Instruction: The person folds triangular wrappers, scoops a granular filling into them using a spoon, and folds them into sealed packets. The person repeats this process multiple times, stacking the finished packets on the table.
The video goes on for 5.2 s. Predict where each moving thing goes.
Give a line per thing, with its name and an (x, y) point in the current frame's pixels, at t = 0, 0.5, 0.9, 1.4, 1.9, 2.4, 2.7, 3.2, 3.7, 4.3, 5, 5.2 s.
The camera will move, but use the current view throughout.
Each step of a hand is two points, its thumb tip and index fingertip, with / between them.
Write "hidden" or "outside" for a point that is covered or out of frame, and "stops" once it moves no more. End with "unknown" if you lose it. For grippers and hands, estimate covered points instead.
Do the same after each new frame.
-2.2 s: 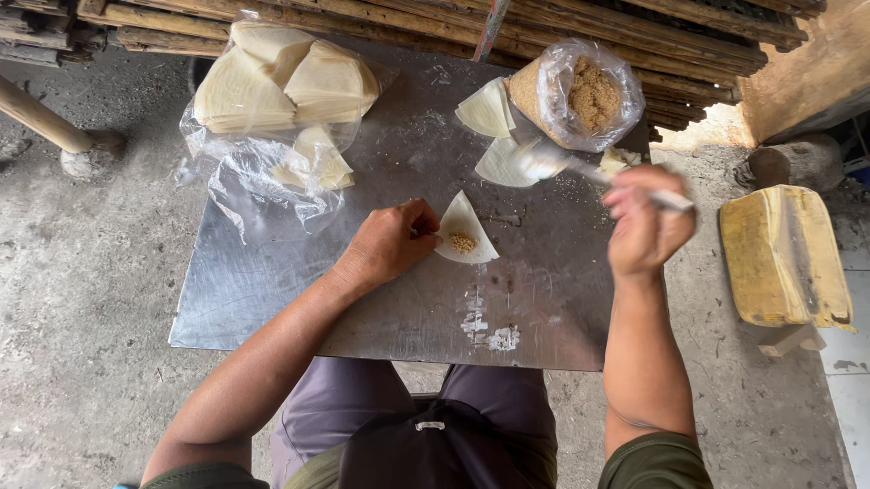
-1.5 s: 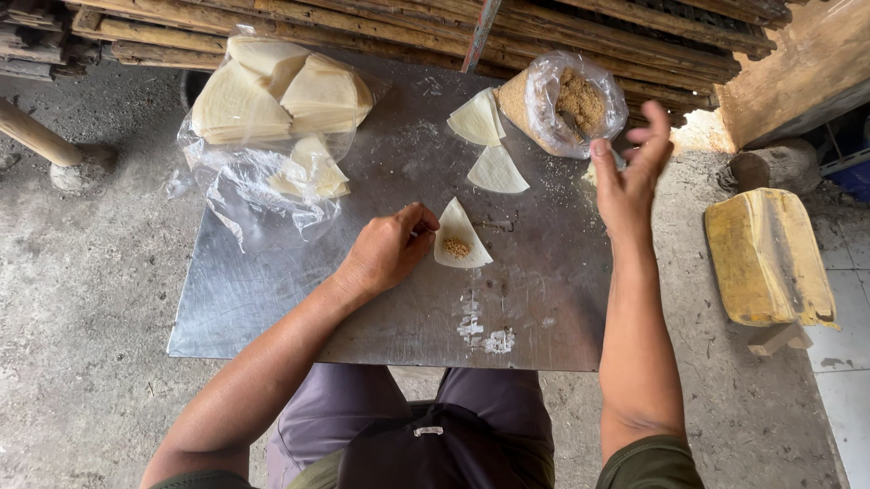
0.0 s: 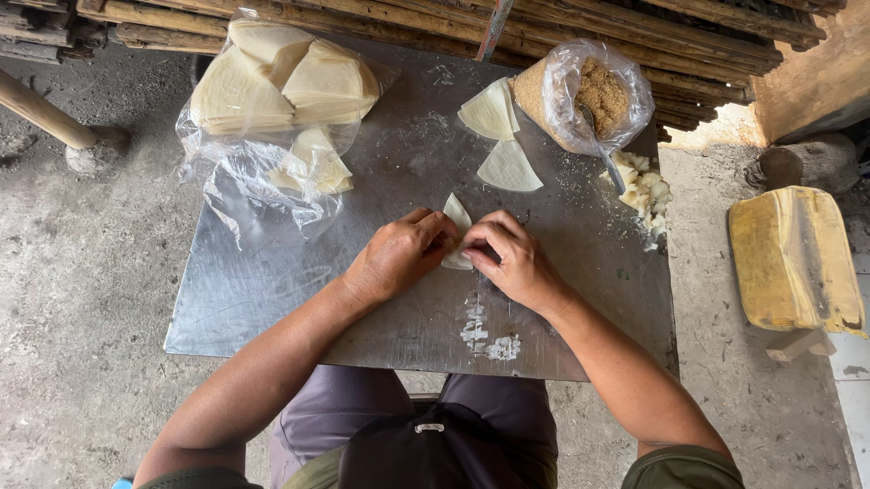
triangular pastry wrapper: (457, 234) (455, 234) (455, 228) (458, 232) (458, 230) (452, 228) (452, 226) (451, 222) (452, 222) (453, 226) (448, 213) (449, 212)
left hand: (447, 246)/(448, 232) (442, 276)/(450, 247) (448, 261)/(451, 245) (453, 249)/(448, 234) (447, 248)/(448, 236) (443, 246)/(435, 234) (444, 245)/(437, 228) (446, 235)/(437, 221) (444, 232)/(438, 218) (444, 238)/(437, 229) (430, 225)/(438, 207) (431, 222)/(437, 206)
right hand: (466, 256)/(471, 243) (469, 274)/(466, 251) (465, 270)/(466, 250) (467, 247)/(469, 239) (460, 261)/(463, 246) (456, 257)/(458, 246) (456, 246)/(457, 235) (460, 235)/(459, 224) (462, 233)/(462, 221) (463, 244)/(461, 230) (448, 235)/(450, 187) (457, 226)/(454, 204)

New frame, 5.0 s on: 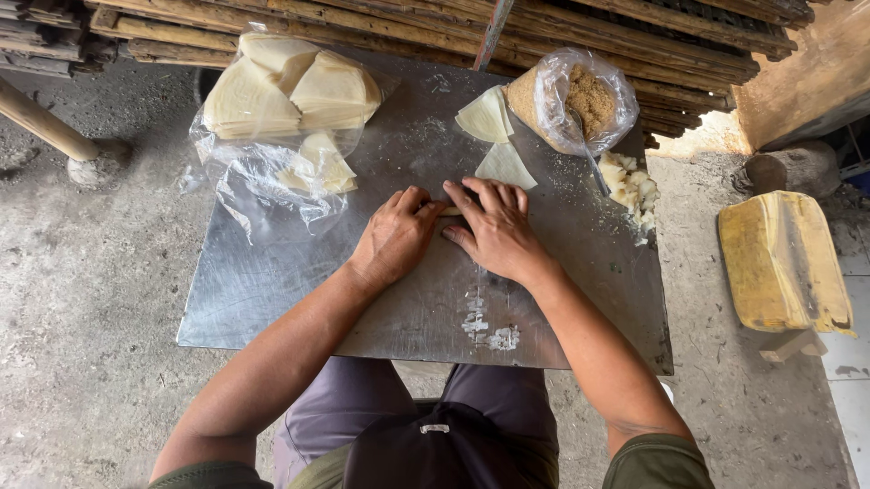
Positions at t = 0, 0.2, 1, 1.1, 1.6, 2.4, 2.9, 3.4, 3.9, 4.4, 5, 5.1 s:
metal spoon: (591, 159) (591, 159) (591, 159) (591, 159) (591, 159) (591, 159) (591, 159) (592, 167) (610, 127) (610, 134) (642, 141) (620, 154)
triangular pastry wrapper: (506, 166) (506, 166) (506, 166) (506, 166) (506, 166) (494, 173) (464, 215) (469, 218) (464, 219) stops
right hand: (449, 232)/(450, 186) (457, 223)/(455, 201) (436, 391)/(443, 393) (443, 355)/(447, 353) (482, 457)/(463, 438) (509, 193)/(507, 186) (484, 217)/(486, 210) (571, 190)/(585, 156) (611, 140)/(612, 133) (617, 134)/(615, 129) (687, 144)/(676, 149) (664, 151)/(652, 157)

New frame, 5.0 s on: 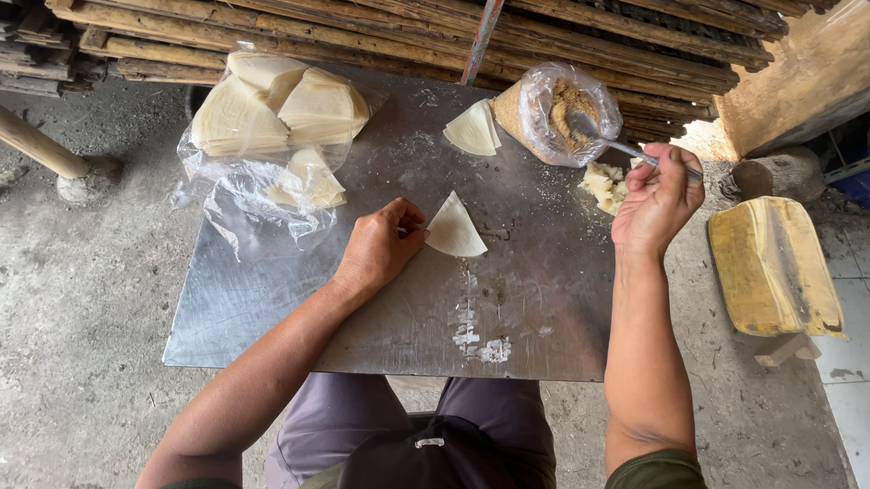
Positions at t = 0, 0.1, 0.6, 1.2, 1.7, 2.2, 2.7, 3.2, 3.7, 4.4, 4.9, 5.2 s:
metal spoon: (628, 149) (607, 162) (509, 217) (485, 248) (557, 189) (585, 146) (586, 154) stops
left hand: (423, 234)/(417, 221) (424, 232)/(416, 219) (424, 236)/(416, 223) (423, 233)/(418, 221) (426, 234)/(423, 224) (431, 233)/(431, 218) (435, 235)/(439, 215) (433, 241)/(432, 228) (441, 243)/(440, 232) (443, 255)/(443, 228) (445, 245)/(446, 227) (443, 243)/(440, 228)
right hand: (671, 152)/(661, 156) (650, 159)/(638, 165) (544, 207)/(530, 219) (491, 277)/(490, 266) (594, 217)/(576, 211) (592, 155)/(587, 148) (496, 241)/(499, 234) (481, 241)/(481, 230) (467, 244)/(467, 232) (466, 255)/(464, 239) (460, 251)/(459, 234) (461, 239)/(459, 229)

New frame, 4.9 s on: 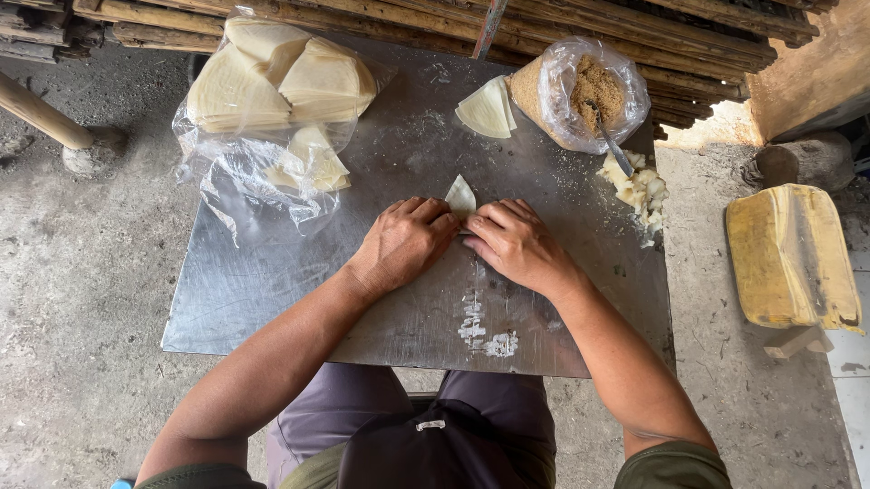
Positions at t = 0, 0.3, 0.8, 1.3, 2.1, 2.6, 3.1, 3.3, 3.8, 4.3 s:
triangular pastry wrapper: (461, 208) (459, 205) (457, 215) (457, 214) (455, 211) (453, 209) (451, 208) (453, 206) (443, 214) (452, 204)
left hand: (453, 236)/(454, 217) (451, 233)/(448, 218) (452, 229)/(447, 214) (453, 250)/(446, 234) (446, 224)/(437, 213) (444, 222)/(438, 211) (442, 220)/(436, 207) (440, 213)/(434, 203) (432, 208)/(432, 198) (419, 199)/(423, 183)
right hand: (468, 242)/(468, 224) (470, 229)/(468, 219) (468, 228)/(468, 215) (464, 239)/(467, 230) (461, 233)/(462, 219) (462, 226)/(461, 212) (463, 220)/(460, 203) (464, 218)/(463, 209) (451, 238)/(457, 199) (455, 222)/(455, 175)

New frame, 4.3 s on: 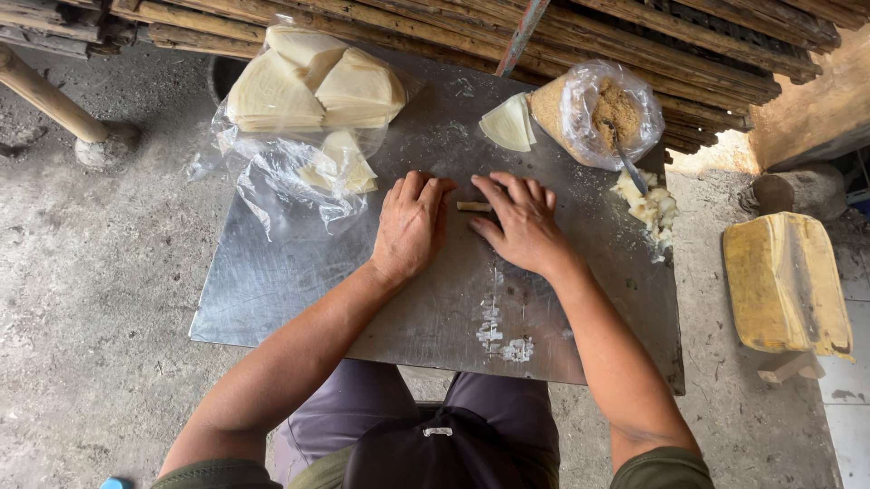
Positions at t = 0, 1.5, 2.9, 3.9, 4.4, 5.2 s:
metal spoon: (625, 159) (625, 159) (625, 159) (627, 133) (629, 128) (655, 152)
triangular pastry wrapper: (506, 125) (506, 125) (472, 209) (482, 224) (482, 227) (476, 230)
left hand: (445, 199)/(450, 184) (444, 194)/(449, 184) (449, 209)/(447, 201) (449, 229)/(445, 218) (452, 230)/(451, 210) (451, 231)/(444, 216)
right hand: (475, 224)/(477, 178) (466, 456)/(449, 430) (473, 237)/(468, 228) (635, 142)/(633, 131) (634, 131)/(636, 126) (707, 150)/(700, 157)

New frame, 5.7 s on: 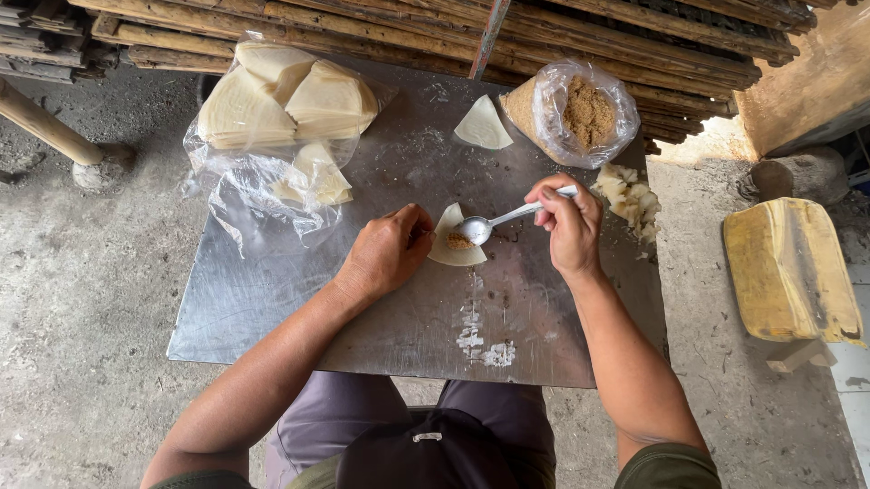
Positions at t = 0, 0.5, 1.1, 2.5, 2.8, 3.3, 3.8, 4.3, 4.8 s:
metal spoon: (517, 213) (496, 238) (574, 186) (596, 162) stops
left hand: (428, 236)/(423, 228) (425, 243)/(423, 228) (427, 240)/(425, 227) (435, 244)/(436, 229) (440, 247)/(441, 232) (445, 252)/(445, 239) (446, 264)/(449, 251) stops
right hand: (550, 192)/(535, 201) (518, 250)/(509, 247) (628, 205)/(611, 203) (479, 248)/(484, 240) (471, 247)/(474, 239) (462, 252)/(461, 242) (466, 264)/(469, 252) (466, 255)/(465, 245) (464, 253)/(463, 241)

